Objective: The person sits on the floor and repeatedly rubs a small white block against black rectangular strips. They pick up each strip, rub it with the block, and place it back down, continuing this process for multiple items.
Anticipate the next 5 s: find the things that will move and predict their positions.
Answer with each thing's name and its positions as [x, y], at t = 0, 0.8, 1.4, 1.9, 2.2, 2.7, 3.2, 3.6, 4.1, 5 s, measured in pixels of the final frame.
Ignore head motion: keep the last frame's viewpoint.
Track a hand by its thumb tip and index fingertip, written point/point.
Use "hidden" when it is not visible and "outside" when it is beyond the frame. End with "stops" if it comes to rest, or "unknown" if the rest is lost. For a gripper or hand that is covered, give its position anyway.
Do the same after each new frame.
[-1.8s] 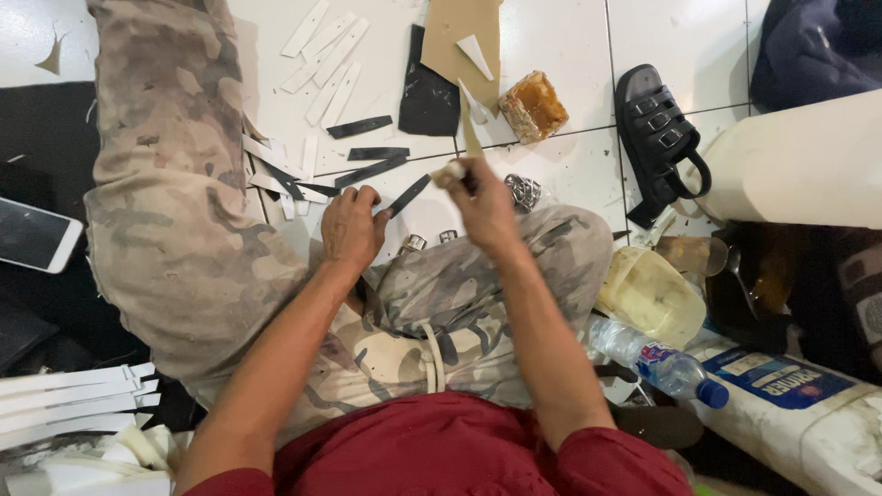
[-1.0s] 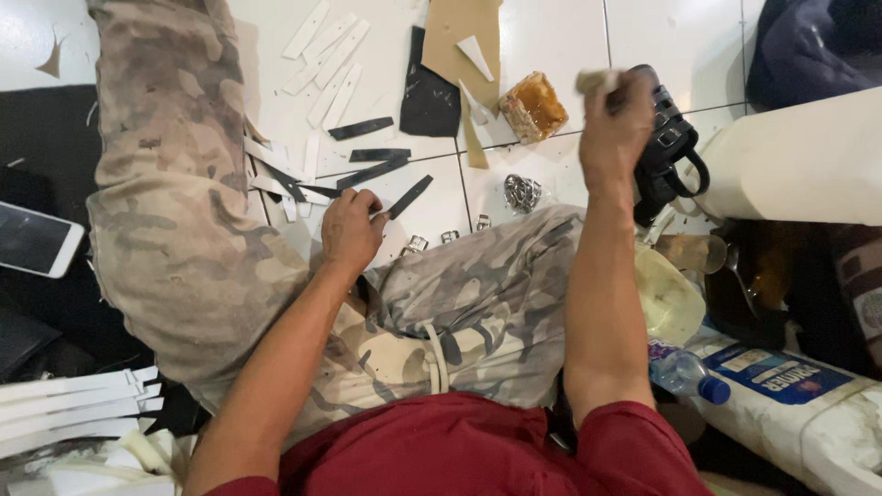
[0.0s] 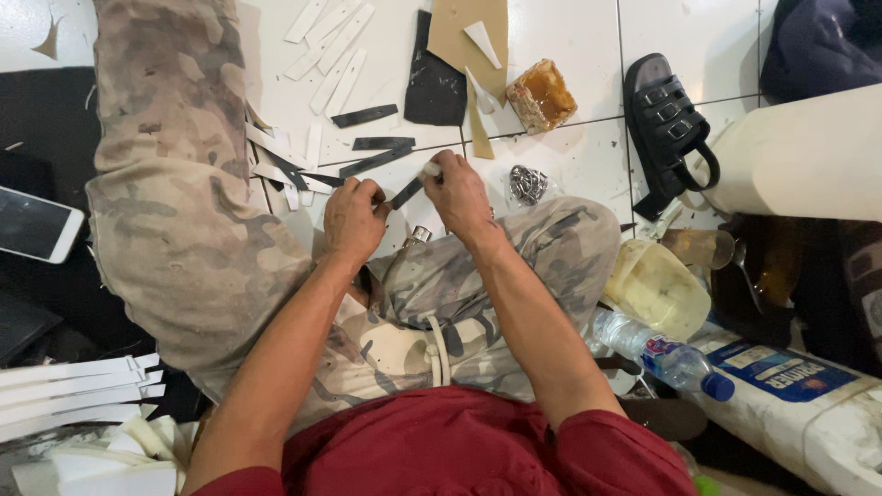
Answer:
small white sponge block: [431, 169] [448, 153] [424, 178] [397, 202] [392, 212] [395, 202] [496, 162] [479, 149] [484, 146] [483, 133]
black strip: [408, 192] [411, 188] [406, 194] [415, 184] [414, 184] [418, 181] [413, 186] [415, 185] [421, 193] [377, 60]
left hand: [389, 204]/[378, 201] [388, 206]/[378, 201] [389, 206]/[378, 203] [372, 196]/[393, 196] [383, 201]/[397, 198] [372, 190]/[398, 194] [394, 214]/[388, 202] [395, 215]/[390, 197] [396, 213]/[396, 204] [364, 92]/[362, 84]
right hand: [426, 179]/[434, 163] [444, 160]/[452, 149] [420, 188]/[424, 173] [402, 209]/[403, 195] [402, 224]/[405, 208] [403, 214]/[404, 195] [492, 164]/[502, 161] [475, 150]/[487, 148] [480, 147]/[490, 143] [478, 133]/[488, 135]

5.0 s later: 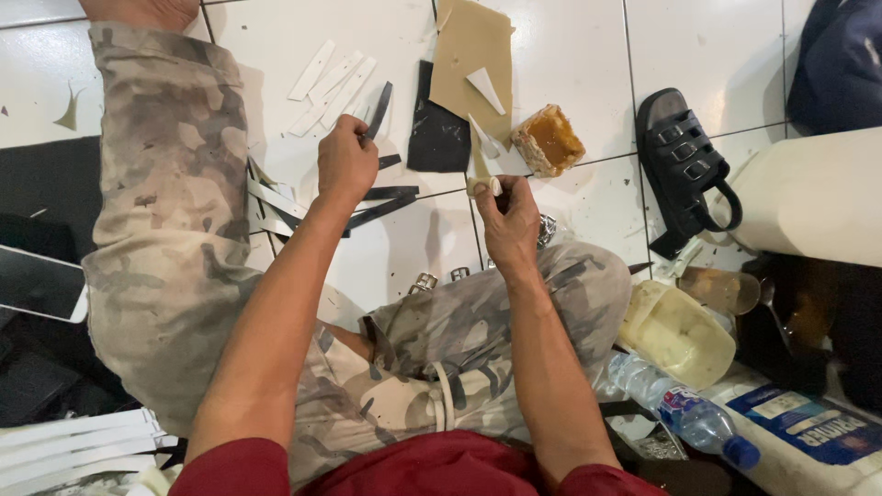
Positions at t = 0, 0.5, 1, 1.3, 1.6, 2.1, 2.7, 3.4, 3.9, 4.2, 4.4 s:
small white sponge block: [485, 186] [482, 187] [480, 186] [480, 187] [478, 189] [478, 188] [476, 188] [474, 190] [510, 184] [587, 142] [572, 134]
left hand: [365, 145]/[364, 135] [369, 143]/[363, 131] [363, 139]/[362, 122] [364, 145]/[359, 125] [362, 143]/[362, 121] [369, 141]/[368, 119] [381, 145]/[392, 101] [320, 133]/[296, 143] [309, 215]/[288, 240] [306, 222]/[280, 215] [294, 223]/[272, 213]
right hand: [479, 187]/[491, 186] [475, 187]/[486, 184] [475, 187]/[487, 184] [474, 188]/[486, 185] [472, 189]/[484, 186] [471, 191]/[485, 187] [469, 188]/[480, 185] [465, 189]/[479, 184] [507, 185]/[519, 180] [577, 145]/[591, 135] [565, 143]/[582, 131]

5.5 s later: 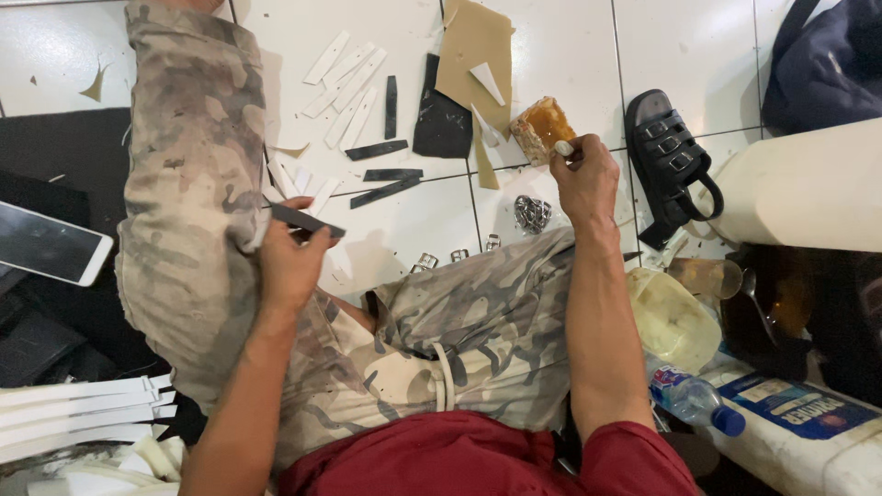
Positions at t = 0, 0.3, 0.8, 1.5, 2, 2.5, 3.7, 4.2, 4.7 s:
small white sponge block: [562, 149] [515, 177] [469, 192] [431, 208] [435, 202] [434, 202] [459, 187] [413, 217] [394, 230]
black strip: [306, 220] [383, 227] [424, 211] [418, 214] [416, 213] [415, 213] [422, 209] stops
left hand: [325, 229]/[310, 202] [394, 235]/[392, 216] [422, 237]/[416, 215] [403, 230]/[400, 229] [397, 257]/[404, 231] [396, 275]/[402, 238] [393, 276]/[402, 232] [394, 268]/[399, 247] [364, 231]/[378, 216]
right hand: [556, 156]/[570, 150] [507, 184]/[520, 169] [464, 195]/[474, 181] [424, 215]/[432, 202] [432, 211]/[438, 196] [431, 213]/[435, 198] [456, 195]/[466, 183] [411, 224]/[415, 210] [398, 237]/[395, 221]

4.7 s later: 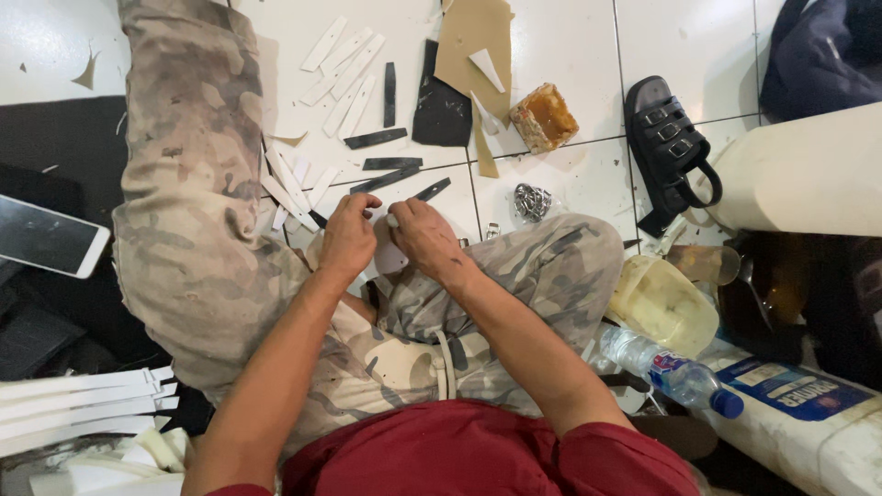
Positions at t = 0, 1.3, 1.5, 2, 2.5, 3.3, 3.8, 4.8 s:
small white sponge block: [393, 219] [483, 173] [481, 173] [480, 172] [472, 172] [492, 160] [560, 111] [557, 140]
black strip: [426, 194] [398, 152] [386, 149] stops
black strip: [318, 219] [318, 219] [318, 219] [318, 219] [339, 222] [376, 228] [389, 225] [411, 219]
left hand: [363, 221]/[377, 205] [375, 167]/[375, 156] [352, 161]/[356, 150] [322, 152]/[321, 136] [331, 223]/[337, 218] [364, 207]/[357, 198] [408, 218]/[417, 200] [404, 235]/[393, 225]
right hand: [397, 226]/[394, 210] [480, 173]/[489, 171] [478, 173]/[488, 170] [477, 170]/[486, 169] [468, 173]/[480, 171] [491, 160]/[498, 156] [557, 121]/[565, 112] [553, 147]/[563, 139]

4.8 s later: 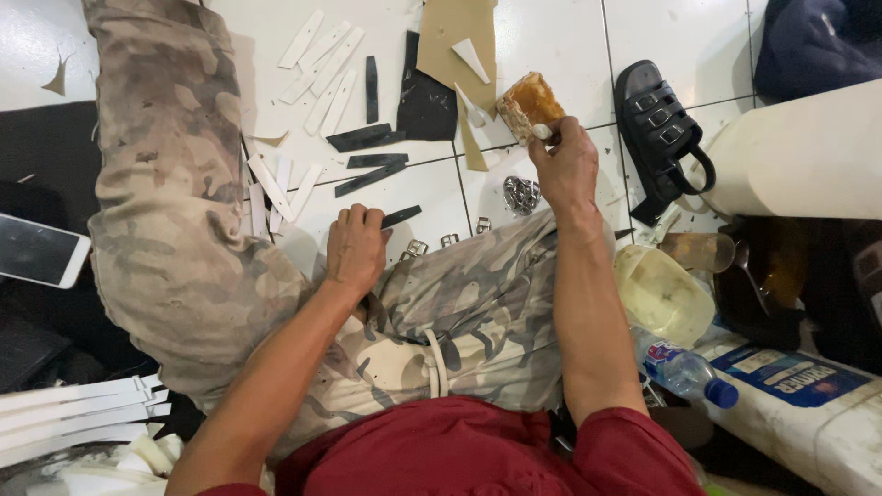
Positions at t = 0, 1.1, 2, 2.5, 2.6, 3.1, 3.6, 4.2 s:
small white sponge block: [542, 132] [414, 188] [397, 200] [420, 174] [430, 164] [436, 159] [402, 194] [397, 221]
black strip: [397, 218] [405, 194] [409, 186] [404, 194] [406, 190] [408, 187] [407, 190] [411, 184]
left hand: [390, 234]/[379, 225] [385, 246]/[390, 217] [384, 256]/[392, 218] [382, 251]/[391, 219] [381, 249]/[390, 217] [381, 248]/[389, 222] [382, 246]/[388, 218] [373, 219]/[391, 210]
right hand: [538, 140]/[548, 131] [408, 194]/[411, 179] [399, 211]/[396, 189] [421, 182]/[423, 165] [430, 173]/[433, 158] [436, 167]/[441, 153] [405, 202]/[403, 183] [397, 232]/[395, 213]

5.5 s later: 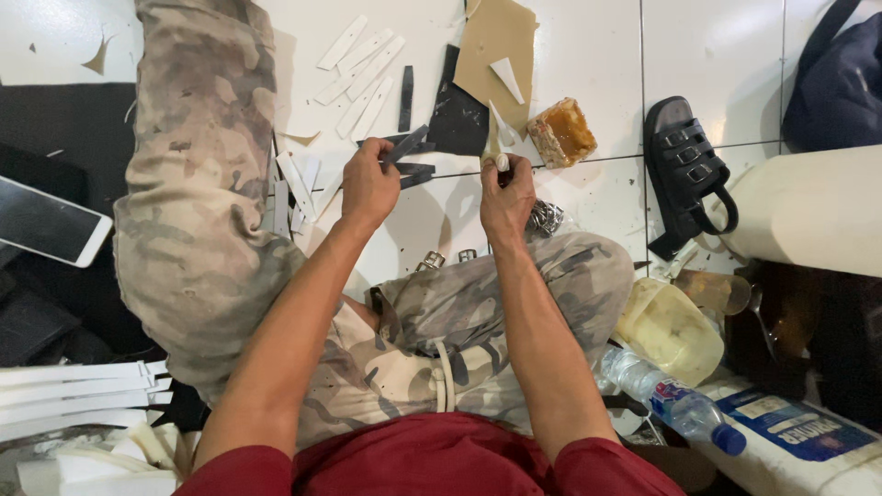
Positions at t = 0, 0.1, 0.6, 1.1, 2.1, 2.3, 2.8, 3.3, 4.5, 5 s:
small white sponge block: [498, 161] [496, 162] [495, 163] [480, 177] [481, 175] [482, 176] [482, 176] [479, 176] [477, 177] [487, 172]
bunch of long black strips: hidden hidden hidden hidden [116, 397] [116, 397] [116, 397] [152, 371] [11, 414] [326, 276]
left hand: [388, 166]/[390, 151] [384, 169]/[385, 150] [386, 203]/[383, 172] [139, 378]/[123, 358] [110, 429]/[78, 388] [123, 419]/[94, 374] [232, 329]/[152, 316] [231, 328]/[211, 304] [66, 395]/[6, 395] [348, 234]/[335, 214]
right hand: [490, 161]/[503, 158] [489, 161]/[503, 158] [486, 164]/[500, 160] [471, 178]/[485, 172] [474, 178]/[490, 173] [475, 178]/[489, 174] [474, 180]/[488, 175] [471, 179]/[486, 174] [470, 179]/[482, 175] [481, 173]/[497, 164]

